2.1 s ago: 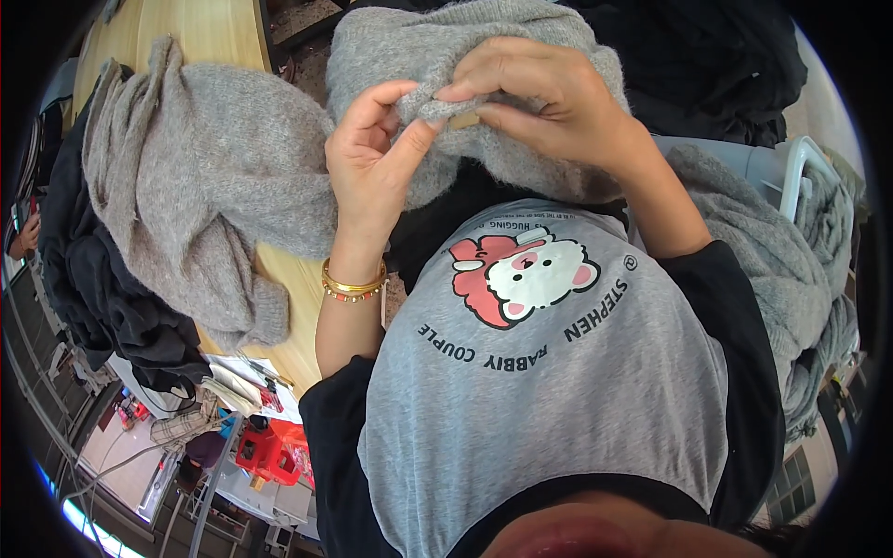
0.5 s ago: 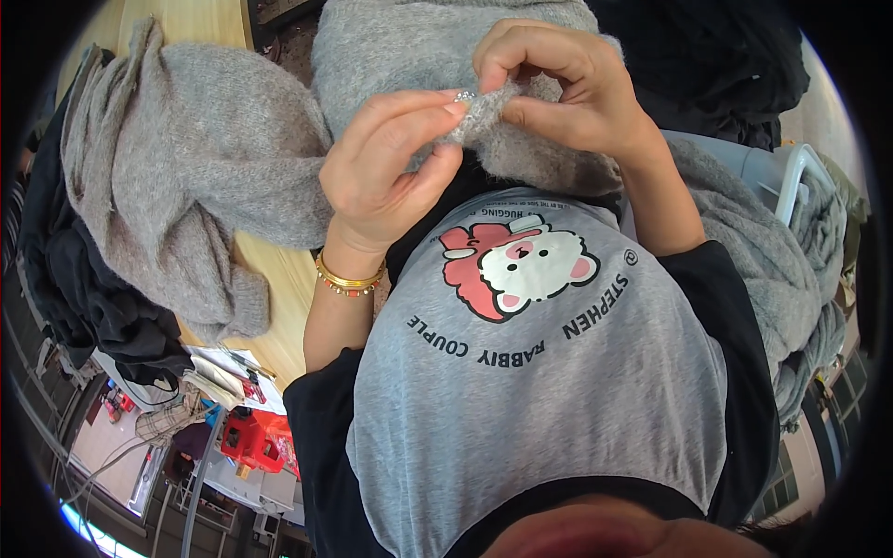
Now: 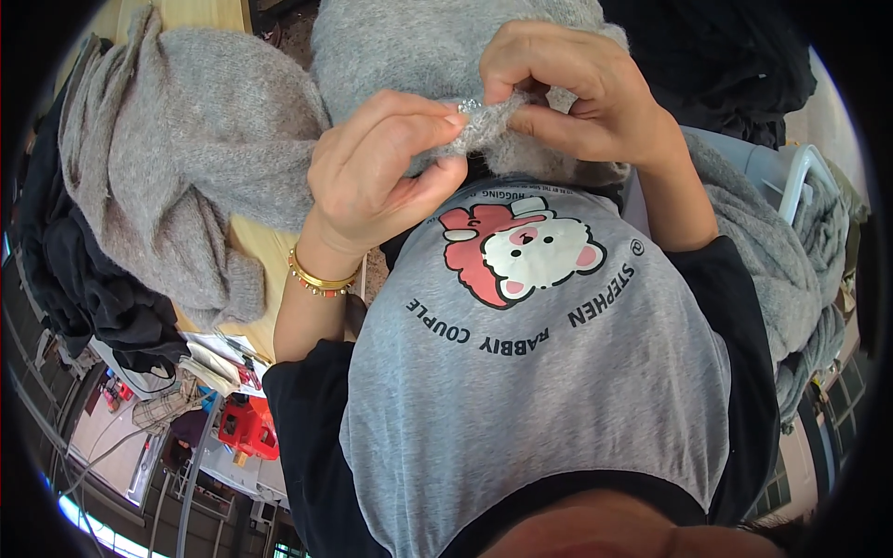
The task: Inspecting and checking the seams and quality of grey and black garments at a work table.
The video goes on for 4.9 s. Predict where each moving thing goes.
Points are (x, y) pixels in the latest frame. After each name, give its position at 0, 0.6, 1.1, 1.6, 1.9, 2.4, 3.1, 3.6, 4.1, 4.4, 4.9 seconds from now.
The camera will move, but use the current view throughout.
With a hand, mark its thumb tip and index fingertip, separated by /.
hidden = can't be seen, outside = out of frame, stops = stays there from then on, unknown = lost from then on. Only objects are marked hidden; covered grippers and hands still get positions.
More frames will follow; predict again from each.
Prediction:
grey fuzzy cardigan with sparkly buttons: (460, 67) (477, 51) (459, 57) (461, 49) (466, 50) (474, 47) (476, 44) (468, 22) (473, 35) (469, 39) (460, 47)
left hand: (449, 142)/(452, 123) (449, 89)/(447, 71) (364, 104)/(355, 114) (407, 71)/(414, 52) (385, 60)/(391, 48) (402, 62)/(405, 54) (374, 54)/(397, 34) (420, 50)/(430, 26) (417, 67)/(427, 42) (413, 64)/(427, 43) (435, 99)/(417, 55)
right hand: (520, 115)/(504, 96) (533, 51)/(519, 18) (570, 61)/(551, 54) (472, 98)/(454, 66) (438, 79)/(431, 76) (454, 71)/(444, 65) (580, 66)/(548, 29) (540, 116)/(511, 86) (509, 81)/(478, 61) (507, 80)/(474, 55) (491, 88)/(467, 74)

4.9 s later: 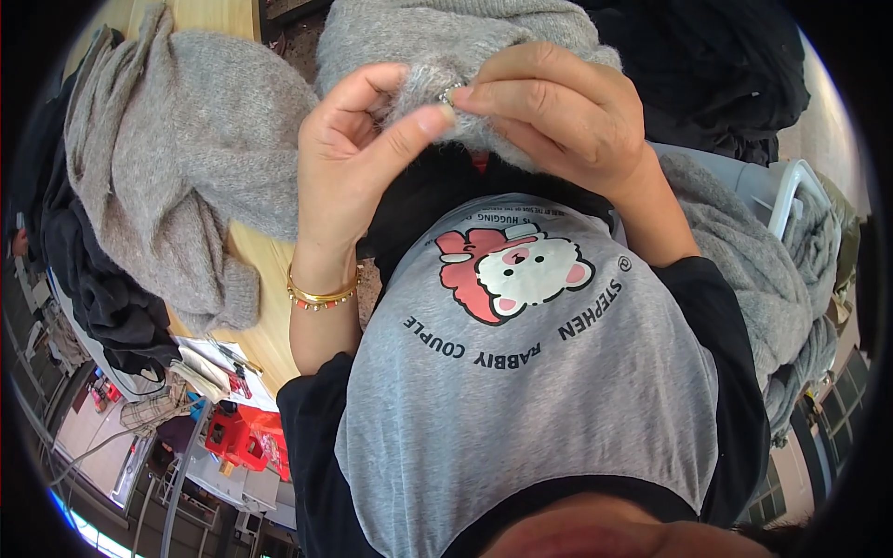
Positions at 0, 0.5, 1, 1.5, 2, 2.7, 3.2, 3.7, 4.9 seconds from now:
grey fuzzy cardigan with sparkly buttons: (460, 67) (452, 74) (444, 78) (447, 81) (447, 94) (448, 85) (449, 86) (448, 84) (456, 76)
left hand: (435, 116)/(420, 74) (431, 119)/(410, 91) (424, 126)/(422, 104) (437, 140)/(437, 124) (431, 147)/(438, 138) (428, 134)/(426, 125) (441, 148)/(442, 136) (430, 136)/(431, 113) (434, 134)/(445, 119)
right hand: (488, 107)/(466, 93) (468, 109)/(452, 92) (466, 115)/(451, 97) (491, 135)/(484, 116) (490, 130)/(484, 114) (488, 125)/(466, 111) (493, 124)/(454, 104) (489, 119)/(468, 109) (486, 118)/(449, 101)

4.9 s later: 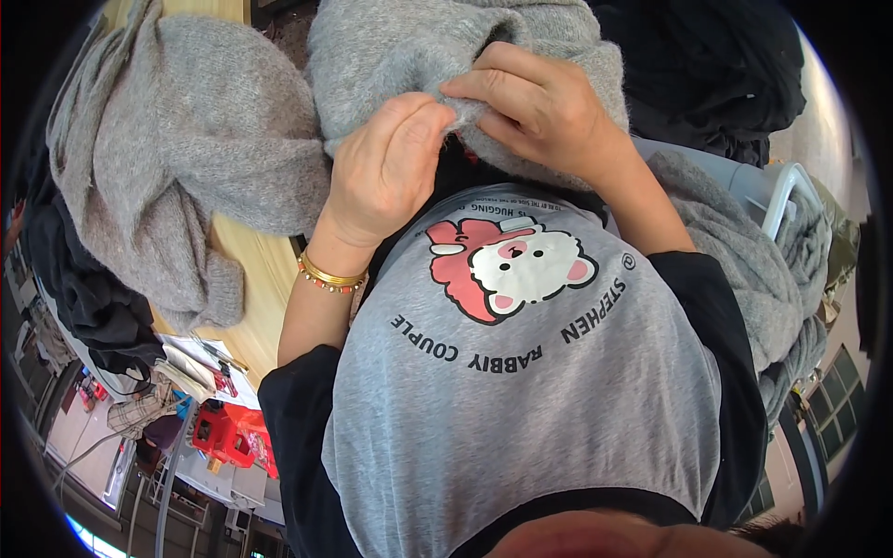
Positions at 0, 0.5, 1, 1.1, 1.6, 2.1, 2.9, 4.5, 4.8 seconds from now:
grey fuzzy cardigan with sparkly buttons: (458, 63) (470, 68) (466, 68) (468, 69) (440, 48) (456, 48) (458, 35) (499, 35) (504, 21)
left hand: (432, 123)/(445, 107) (434, 126)/(444, 111) (433, 121)/(446, 105) (435, 125)/(448, 108) (408, 113)/(408, 89) (384, 98)/(397, 103) (456, 8)/(447, 15) outside outside
right hand: (486, 108)/(450, 89) (491, 108)/(453, 81) (490, 107)/(455, 82) (491, 107)/(457, 83) (497, 80)/(473, 50) (531, 128)/(515, 103) (565, 46)/(540, 35) (498, 35)/(480, 32) (546, 42)/(527, 2)

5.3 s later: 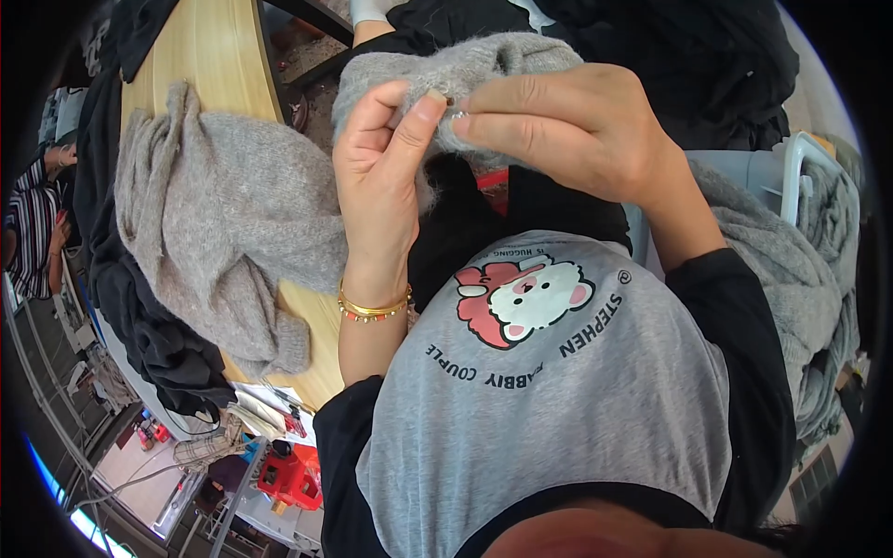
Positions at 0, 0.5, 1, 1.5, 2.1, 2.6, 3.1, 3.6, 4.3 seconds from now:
grey fuzzy cardigan with sparkly buttons: (458, 95) (456, 108) (453, 118) (463, 128) (475, 129) (462, 127) (466, 115) (468, 124) (459, 131)
left hand: (424, 103)/(427, 83) (471, 148)/(443, 104) (449, 154)/(435, 125) (459, 172)/(464, 159) (476, 183)/(473, 172) (473, 185)/(470, 181) (460, 167)/(457, 160) (475, 171)/(481, 163) (465, 169)/(466, 160)
right hand: (506, 146)/(482, 128) (491, 125)/(475, 116) (483, 133)/(471, 116) (514, 162)/(511, 142) (524, 164)/(518, 143) (529, 167)/(519, 146) (509, 152)/(478, 127) (520, 146)/(472, 132) (508, 150)/(507, 136)

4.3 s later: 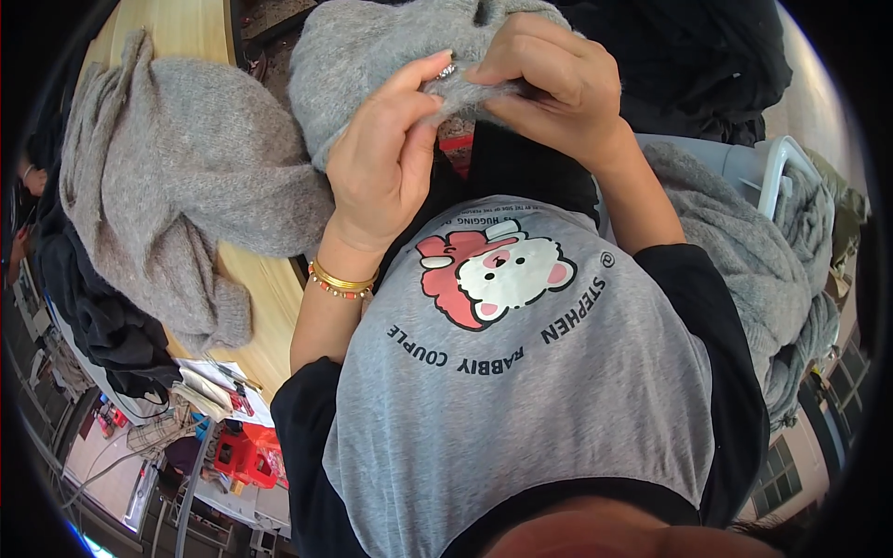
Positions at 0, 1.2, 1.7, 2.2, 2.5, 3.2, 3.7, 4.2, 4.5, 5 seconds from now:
grey fuzzy cardigan with sparkly buttons: (433, 67) (408, 81) (424, 76) (443, 63) (448, 58) (444, 77) (427, 74) (422, 87) (424, 82) (431, 75)
left hand: (433, 113)/(437, 100) (367, 107)/(382, 93) (346, 104)/(351, 89) (360, 85)/(377, 53) (323, 79)/(342, 58) (391, 104)/(398, 76) (393, 109)/(395, 79) (395, 116)/(399, 89) (436, 144)/(397, 89) (394, 139)/(369, 112)
right hand: (487, 93)/(488, 75) (517, 75)/(495, 51) (426, 116)/(414, 105) (466, 100)/(451, 83) (558, 90)/(543, 71) (483, 188)/(439, 164) (479, 109)/(435, 85) (467, 122)/(447, 113) (461, 112)/(441, 103) (431, 114)/(388, 101)

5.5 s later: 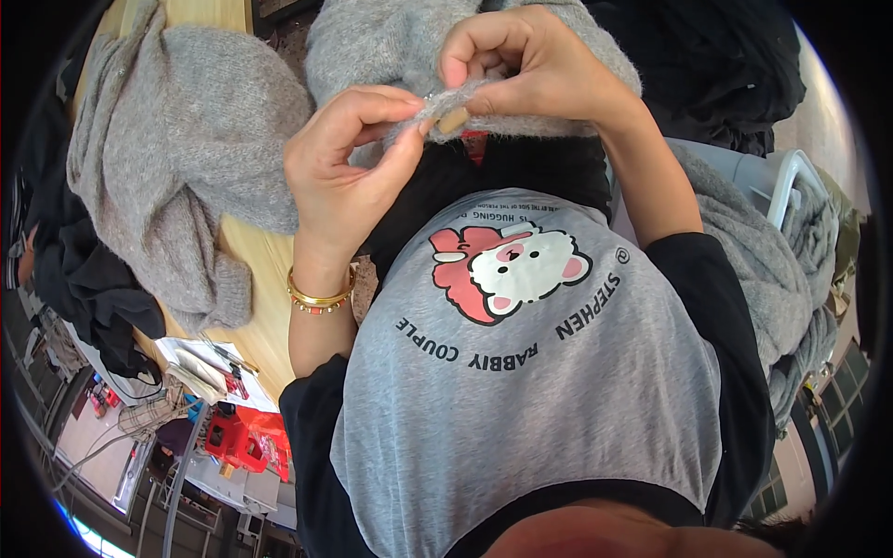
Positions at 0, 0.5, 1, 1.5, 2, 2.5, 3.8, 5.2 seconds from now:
grey fuzzy cardigan with sparkly buttons: (463, 67) (469, 78) (456, 65) (497, 68) (447, 83) hidden hidden hidden
grey fuzzy knit cardigan: (181, 148) (181, 148) (181, 148) (181, 148) (181, 148) (184, 140) (288, 177) (557, 89)
left hand: (415, 124)/(414, 108) (430, 127)/(424, 120) (436, 121)/(439, 89) (499, 118)/(510, 87) (214, 185)/(196, 108) (109, 159)/(88, 173) (218, 99)/(226, 79) outside
right hand: (461, 110)/(459, 99) (476, 115)/(471, 105) (500, 107)/(490, 106) (577, 154)/(562, 46) (407, 58)/(349, 12) unknown

